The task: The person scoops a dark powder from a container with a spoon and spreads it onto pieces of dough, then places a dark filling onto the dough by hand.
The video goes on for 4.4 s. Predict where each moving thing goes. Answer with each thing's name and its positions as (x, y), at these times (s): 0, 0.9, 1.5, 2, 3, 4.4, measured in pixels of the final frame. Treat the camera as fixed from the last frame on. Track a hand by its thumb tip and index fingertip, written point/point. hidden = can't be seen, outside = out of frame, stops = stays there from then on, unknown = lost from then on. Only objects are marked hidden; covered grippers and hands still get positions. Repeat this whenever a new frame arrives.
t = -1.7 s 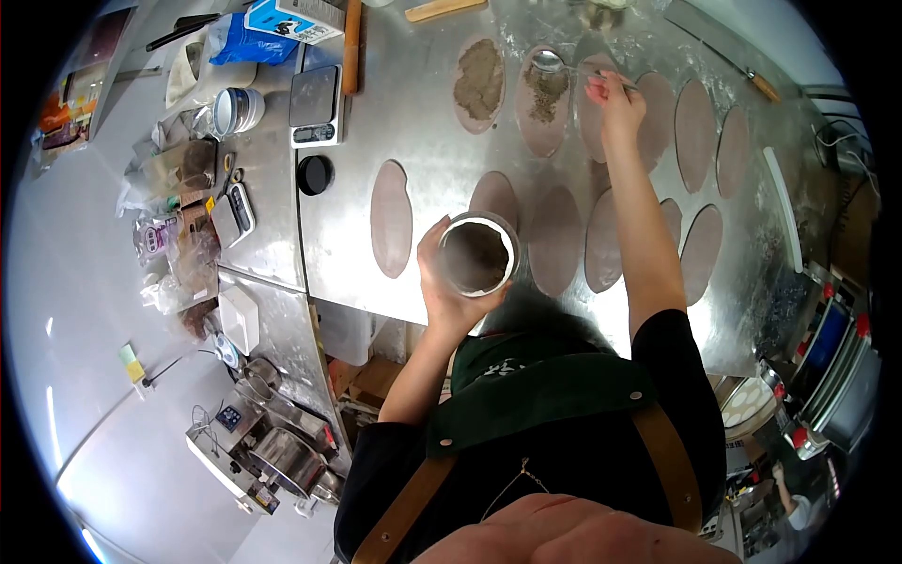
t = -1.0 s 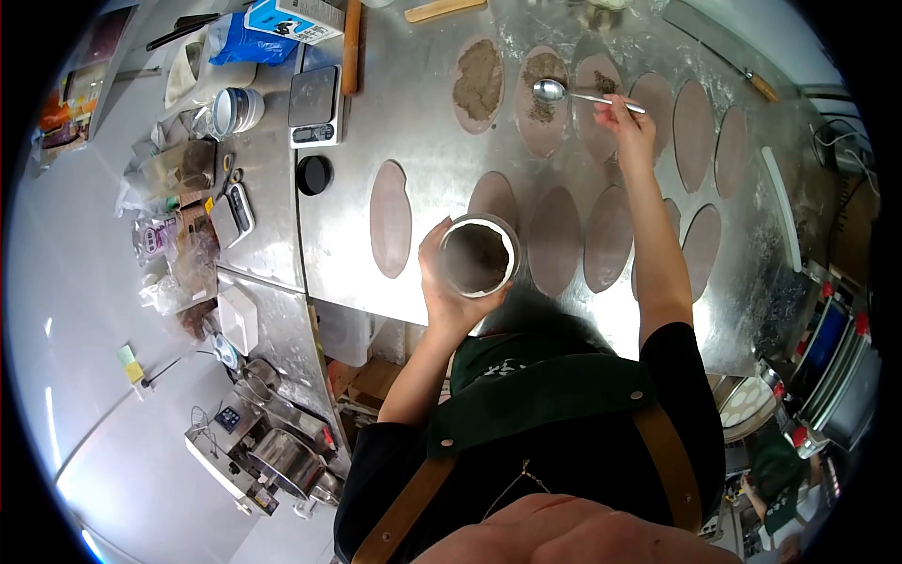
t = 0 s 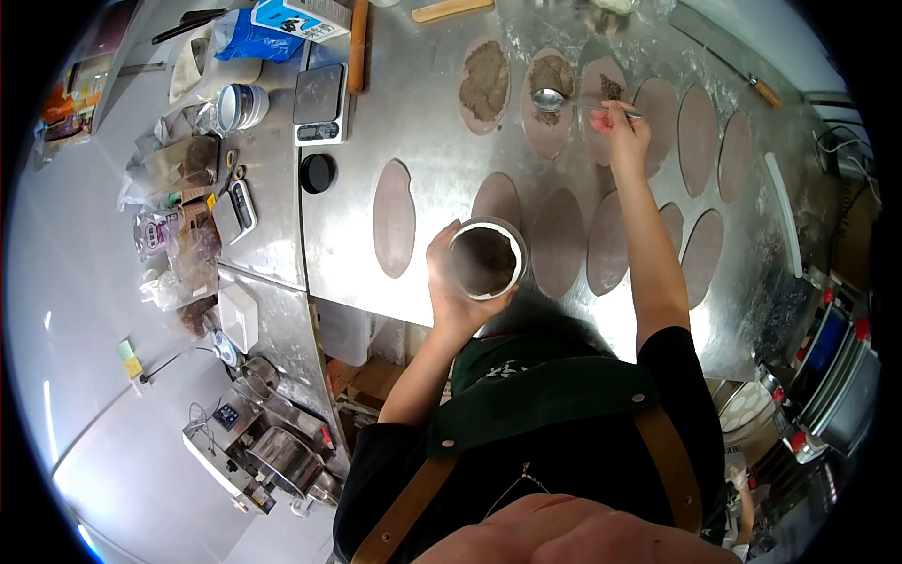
long metal spoon: (582, 104) (597, 77) (593, 116) (584, 122) (588, 126) (585, 115)
right hand: (613, 100)/(604, 100) (628, 79)/(618, 79) (625, 119)/(616, 119) (612, 119)/(602, 118) (621, 124)/(611, 123) (617, 114)/(607, 114)

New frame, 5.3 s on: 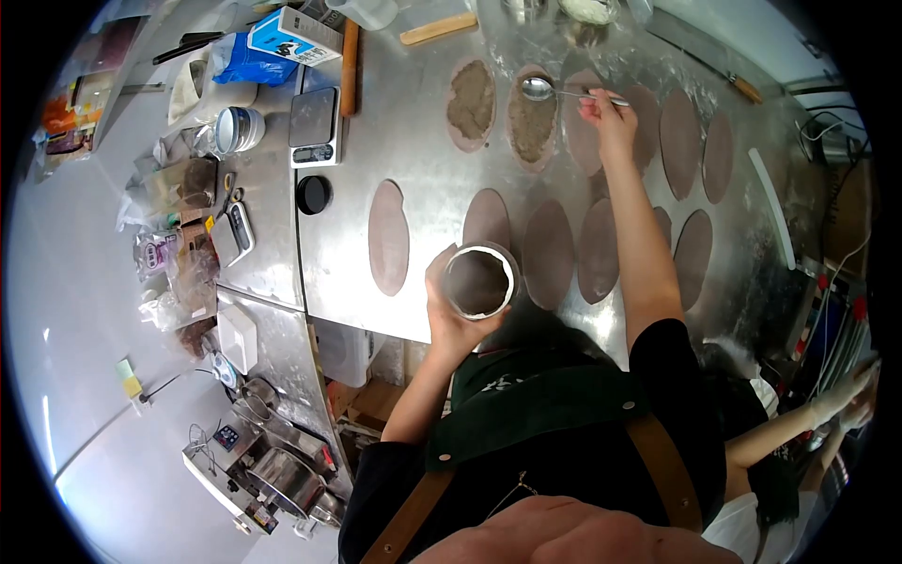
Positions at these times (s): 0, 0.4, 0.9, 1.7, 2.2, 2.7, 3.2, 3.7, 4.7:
clear jar of dark filling: (479, 279) (479, 277) (485, 281) (499, 253) (537, 257) (552, 250) (561, 208) (525, 202) (491, 242)
long metal spoon: (571, 94) (577, 87) (582, 113) (611, 198) (574, 275) (596, 250) (616, 223) (659, 176) (621, 132)
left hand: (505, 304)/(448, 251) (503, 303)/(448, 251) (507, 307)/(455, 252) (523, 272)/(469, 222) (551, 272)/(518, 232) (561, 268)/(533, 221) (576, 230)/(541, 174) (548, 222)/(497, 172) (518, 260)/(454, 215)
right hand: (599, 91)/(590, 93) (602, 82)/(595, 83) (610, 112)/(602, 113) (664, 204)/(650, 199) (586, 287)/(587, 281) (619, 249)/(607, 241) (649, 227)/(634, 219) (693, 185)/(680, 178) (628, 145)/(629, 139)

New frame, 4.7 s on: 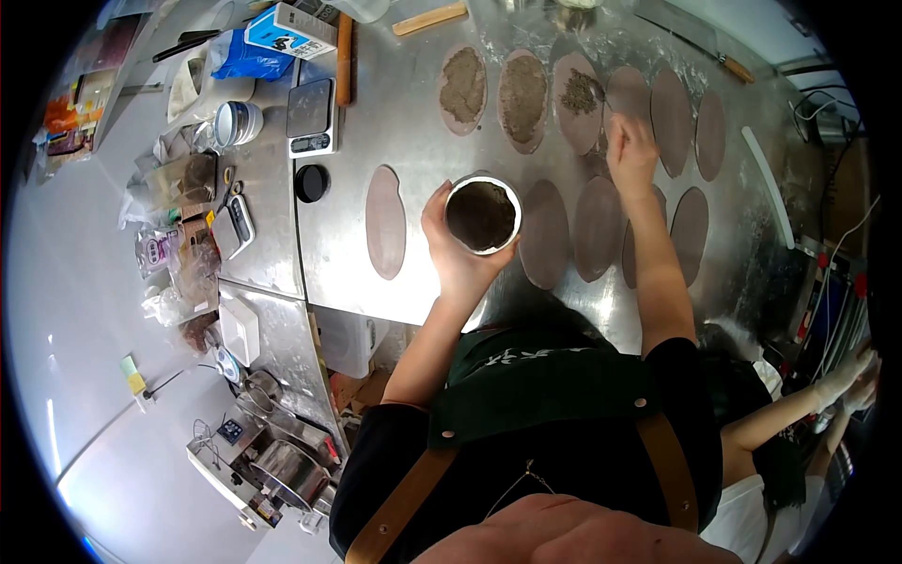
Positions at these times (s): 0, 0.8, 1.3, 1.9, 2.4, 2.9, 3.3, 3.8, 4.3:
clear jar of dark filling: (482, 214) (476, 218) (476, 222) (487, 221) (488, 223) (491, 225) stops
long metal spoon: (609, 109) (619, 86) (610, 77) (620, 91) (613, 85) (617, 103) (616, 122) (619, 93) (606, 89)
left hand: (510, 233)/(445, 189) (503, 236)/(440, 193) (503, 240)/(440, 197) (515, 240)/(453, 194) (515, 242)/(457, 195) (516, 245)/(459, 198) stops
right hand: (616, 120)/(617, 115) (647, 90)/(639, 90) (635, 77)/(628, 78) (648, 96)/(640, 95) (639, 89)/(631, 88) (644, 107)/(636, 106) (645, 126)/(636, 125) (645, 99)/(637, 97) (633, 92)/(625, 92)

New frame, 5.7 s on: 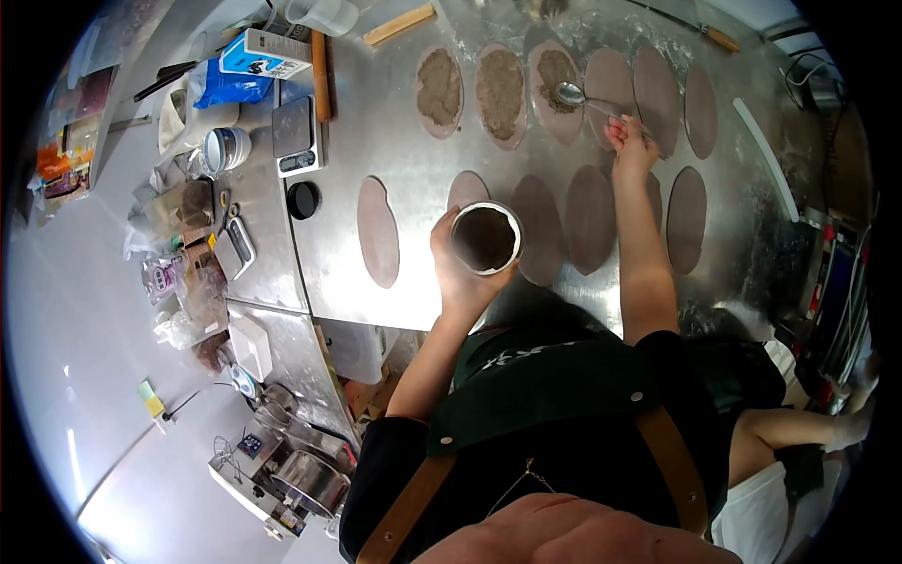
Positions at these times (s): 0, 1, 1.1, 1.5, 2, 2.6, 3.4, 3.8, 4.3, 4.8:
long metal spoon: (599, 110) (610, 135) (617, 128) (608, 120) (602, 89) (591, 100) (589, 69) (593, 65) (607, 85) (609, 103)
right hand: (629, 117)/(621, 115) (642, 136)/(633, 135) (647, 134)/(638, 131) (640, 127)/(630, 125) (636, 94)/(626, 93) (625, 100)/(614, 100) (616, 69)/(607, 68) (618, 64)/(610, 65) (637, 92)/(628, 91) (640, 115)/(634, 115)

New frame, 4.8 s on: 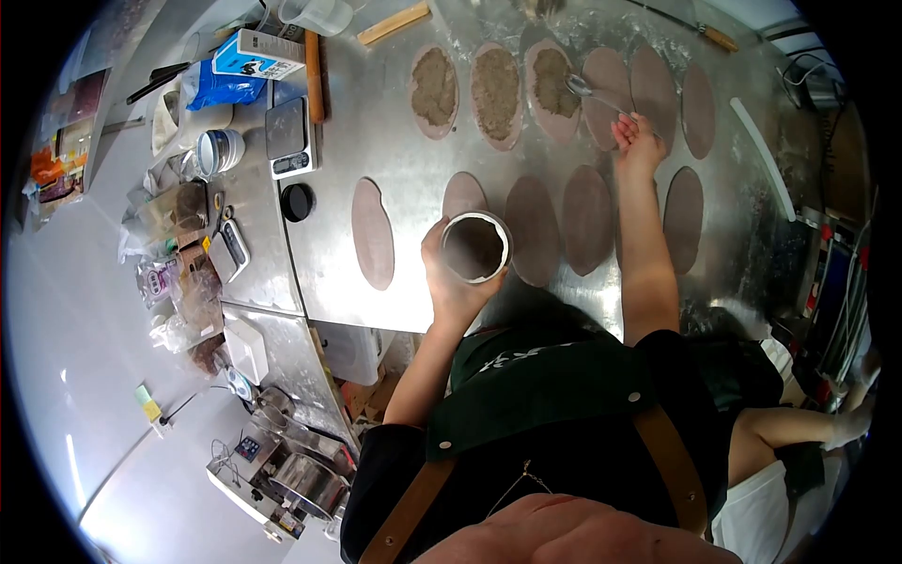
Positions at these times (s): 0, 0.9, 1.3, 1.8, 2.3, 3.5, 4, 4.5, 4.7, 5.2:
clear jar of dark filling: (476, 247) (476, 247) (477, 248) (478, 249) (476, 250) (480, 248) (477, 250) (475, 258) (479, 268) (484, 279)
long metal spoon: (606, 103) (592, 112) (595, 128) (598, 123) (586, 99) (599, 113) (599, 78) (589, 120) (596, 127) (604, 112)
right hand: (638, 115)/(631, 114) (623, 117)/(612, 115) (627, 135)/(616, 133) (629, 128)/(619, 126) (616, 102)/(606, 100) (633, 119)/(623, 116) (628, 83)/(619, 82) (619, 119)/(609, 118) (627, 130)/(616, 129) (633, 117)/(623, 114)

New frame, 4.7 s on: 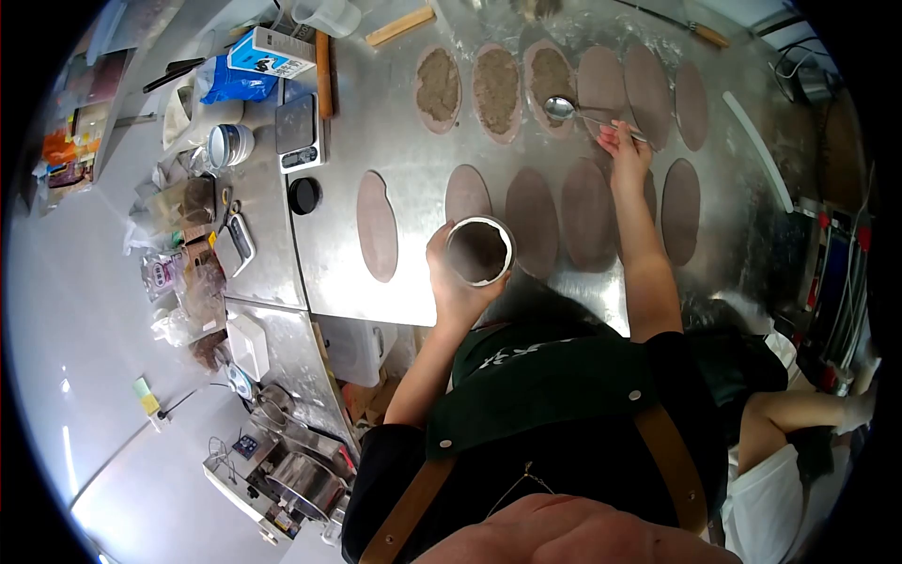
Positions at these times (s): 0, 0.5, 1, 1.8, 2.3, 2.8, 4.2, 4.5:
clear jar of dark filling: (479, 250) (484, 260) (501, 249) (558, 209) (576, 190) (587, 155) (528, 175) (537, 160)
long metal spoon: (592, 120) (599, 106) (609, 117) (596, 225) (609, 200) (639, 169) (643, 82) (665, 107)
left hand: (503, 269)/(447, 227) (509, 278)/(451, 238) (524, 266)/(469, 224) (567, 232)/(540, 180) (584, 213)/(562, 157) (598, 178)/(571, 119) (549, 197)/(497, 143) (556, 186)/(508, 128)
right hand: (621, 122)/(611, 122) (627, 110)/(618, 108) (640, 121)/(630, 121) (603, 230)/(607, 225) (625, 197)/(617, 196) (674, 171)/(659, 167) (648, 94)/(648, 87) (702, 130)/(687, 122)

